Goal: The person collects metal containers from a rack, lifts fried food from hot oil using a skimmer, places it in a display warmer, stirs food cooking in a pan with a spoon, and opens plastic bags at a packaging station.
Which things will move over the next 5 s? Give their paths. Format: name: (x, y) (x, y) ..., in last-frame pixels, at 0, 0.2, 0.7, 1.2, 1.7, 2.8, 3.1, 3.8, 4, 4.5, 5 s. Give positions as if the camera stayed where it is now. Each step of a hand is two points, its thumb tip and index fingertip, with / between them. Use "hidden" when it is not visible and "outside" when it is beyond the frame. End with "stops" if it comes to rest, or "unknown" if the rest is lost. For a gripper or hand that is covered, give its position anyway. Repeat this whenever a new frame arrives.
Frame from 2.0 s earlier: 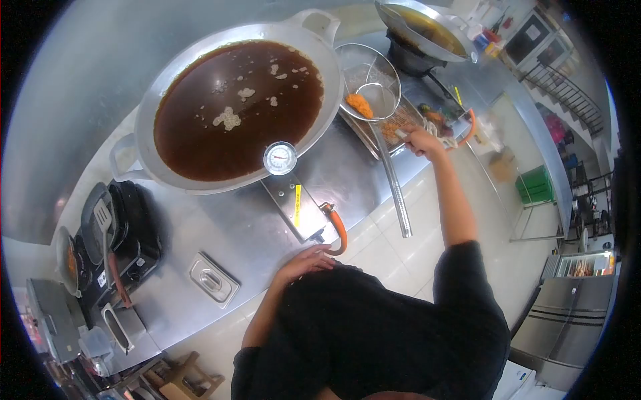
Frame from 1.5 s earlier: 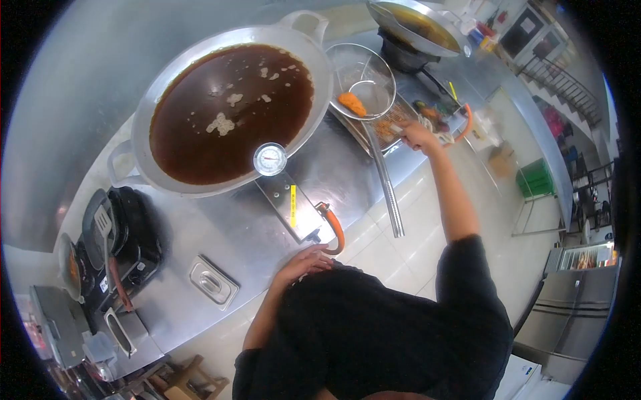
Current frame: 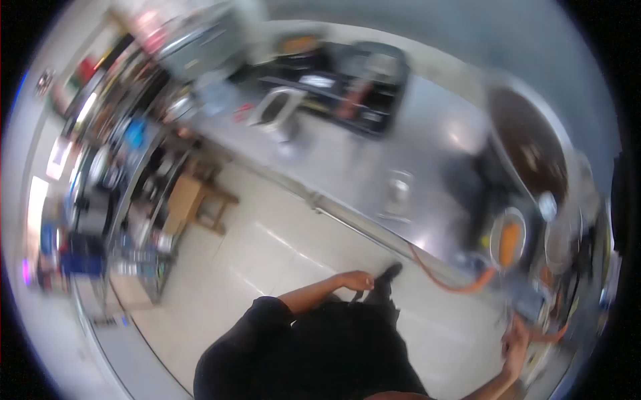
small wire mesh skimmer: (508, 243) (394, 223) (162, 162) (134, 112) (155, 61) (163, 46) (168, 45) (143, 85) (137, 109) (133, 169) outside
orange fried chicken piece: (509, 243) (380, 224) (161, 160) (137, 111) (157, 60) hidden hidden hidden hidden hidden hidden
left hand: (372, 289)/(370, 286) (316, 295)/(316, 293) (235, 258)/(239, 259) (198, 253)/(199, 256) (148, 146)/(151, 150) (151, 113)/(148, 119) (151, 117)/(147, 123) (141, 147)/(141, 142) (151, 174)/(157, 172) (203, 240)/(201, 243) (295, 281)/(289, 277)
right hand: (510, 331)/(514, 315) (457, 319)/(455, 315) (208, 169)/(205, 165) (154, 111)/(153, 112) (159, 66)/(161, 66) (170, 52)/(171, 51) (173, 58)/(174, 54) (148, 104)/(150, 99) (149, 131)/(150, 125) (159, 239)/(163, 225) outside

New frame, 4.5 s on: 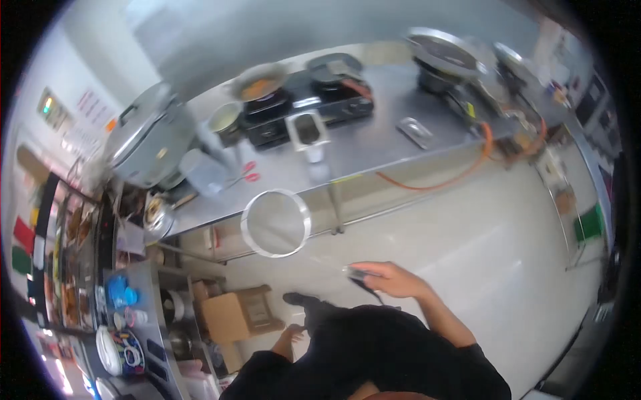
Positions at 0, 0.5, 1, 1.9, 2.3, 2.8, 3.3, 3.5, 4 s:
small wire mesh skimmer: (276, 223) (544, 153) (546, 132) (503, 69) hidden hidden hidden hidden hidden
black spoon: hidden hidden hidden hidden hidden (306, 129) (278, 111) (273, 91) (243, 65)
left hand: (305, 323)/(304, 328) (417, 248)/(409, 256) (470, 184)/(466, 187) (455, 224)/(451, 233) (395, 251)/(395, 259) (341, 275)/(342, 276) (253, 253)/(256, 258) (242, 253)/(246, 257) (188, 228)/(191, 227)
right hand: (368, 281)/(352, 267) (546, 212)/(545, 202) (545, 158)/(545, 155) (508, 71)/(507, 67) (420, 93)/(415, 87) (313, 123)/(308, 124) (289, 102)/(287, 107) (280, 92)/(279, 98) (254, 73)/(252, 64)

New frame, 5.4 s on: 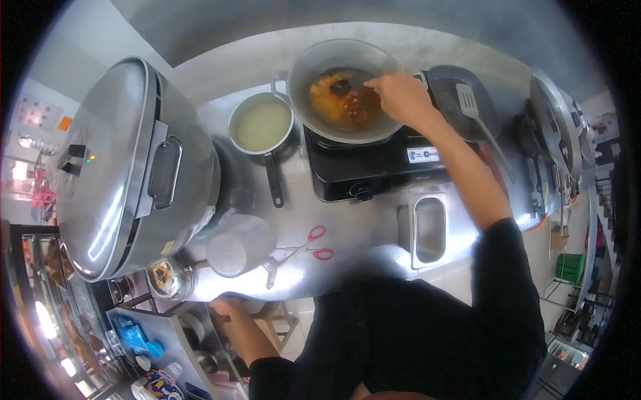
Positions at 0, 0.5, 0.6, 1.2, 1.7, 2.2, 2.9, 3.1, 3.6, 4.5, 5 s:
black spoon: (353, 87) (369, 92) (363, 84) (362, 115) (363, 83) (367, 109) (338, 99) (373, 106) (368, 90) (379, 106) (335, 98)
left hand: (210, 299)/(218, 293) (212, 297)/(220, 297) (215, 295)/(219, 299) (222, 293)/(218, 299) (218, 293)/(217, 299) (214, 296)/(217, 298) (212, 297)/(217, 297) (211, 299)/(217, 298) (210, 300)/(218, 298) stops
right hand: (386, 92)/(372, 86) (402, 98)/(387, 88) (395, 91)/(381, 81) (398, 111)/(383, 106) (392, 90)/(378, 81) (406, 113)/(388, 105) (374, 103)/(360, 96) (407, 104)/(393, 98) (395, 91)/(383, 86) (415, 102)/(399, 97) (370, 99)/(357, 95)

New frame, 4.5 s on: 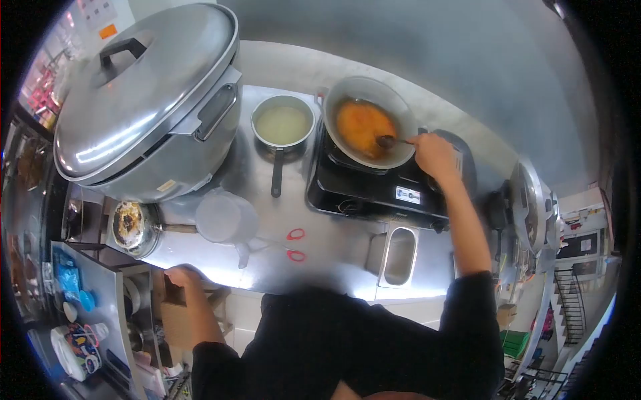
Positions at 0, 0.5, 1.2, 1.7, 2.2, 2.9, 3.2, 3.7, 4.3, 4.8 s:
black spoon: (394, 141) (363, 123) (391, 128) (366, 125) (378, 123) (390, 121) (389, 128) (397, 136) (408, 147) (414, 276)
left hand: (165, 272)/(175, 269) (165, 272)/(174, 270) (164, 272)/(173, 269) (165, 271)/(175, 269) (164, 272)/(174, 268) (165, 273)/(175, 267) (164, 274)/(172, 268) (171, 267)/(180, 262) (169, 268)/(178, 267) (247, 340)/(247, 341)
right hand: (422, 147)/(411, 140) (390, 133)/(380, 127) (414, 137)/(408, 131) (392, 134)/(386, 127) (401, 137)/(393, 127) (411, 129)/(407, 123) (408, 137)/(402, 129) (420, 151)/(414, 136) (423, 175)/(421, 160) (428, 295)/(429, 279)

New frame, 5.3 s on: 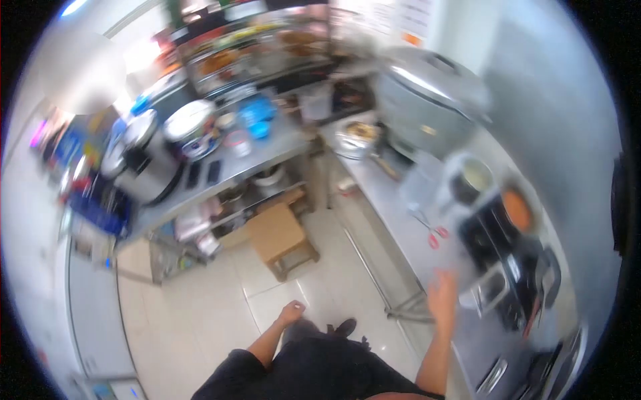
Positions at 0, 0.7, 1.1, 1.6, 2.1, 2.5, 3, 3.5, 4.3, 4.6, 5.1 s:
left hand: (304, 308)/(301, 307) (201, 390)/(205, 393) (159, 363)/(163, 364) (120, 340)/(123, 342) (81, 307)/(82, 308) (80, 278)/(81, 278) (82, 230)/(83, 232) (91, 185)/(92, 187) (130, 122)/(131, 123) (140, 116)/(141, 117) (160, 112)/(161, 114)
right hand: (431, 286)/(436, 272) (227, 331)/(230, 329) (211, 294)/(213, 294) (87, 288)/(88, 288) (78, 270)/(79, 270) (70, 236)/(71, 236) (94, 213)/(96, 214) (109, 187)/(111, 188) (123, 138)/(124, 139) (136, 124)/(138, 126) (165, 103)/(167, 105)

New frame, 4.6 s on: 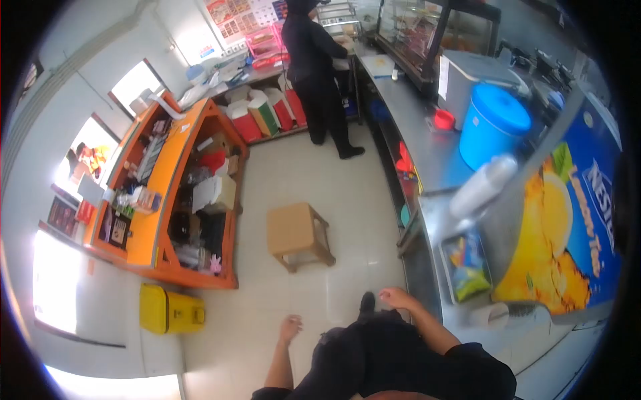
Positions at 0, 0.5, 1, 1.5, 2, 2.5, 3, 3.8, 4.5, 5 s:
left hand: (299, 318)/(299, 318) (300, 265)/(301, 266) (280, 137)/(282, 139) (269, 158)/(270, 161) (261, 124)/(262, 128) (242, 132)/(242, 138) (228, 127)/(229, 130) (255, 50)/(257, 50) (290, 43)/(291, 43) (282, 39)/(283, 36)
right hand: (382, 297)/(380, 295) (354, 195)/(355, 195) (351, 166)/(354, 168) (290, 112)/(291, 115) (332, 138)/(333, 139) (295, 131)/(297, 133) (243, 112)/(244, 113) (257, 66)/(258, 67) stops

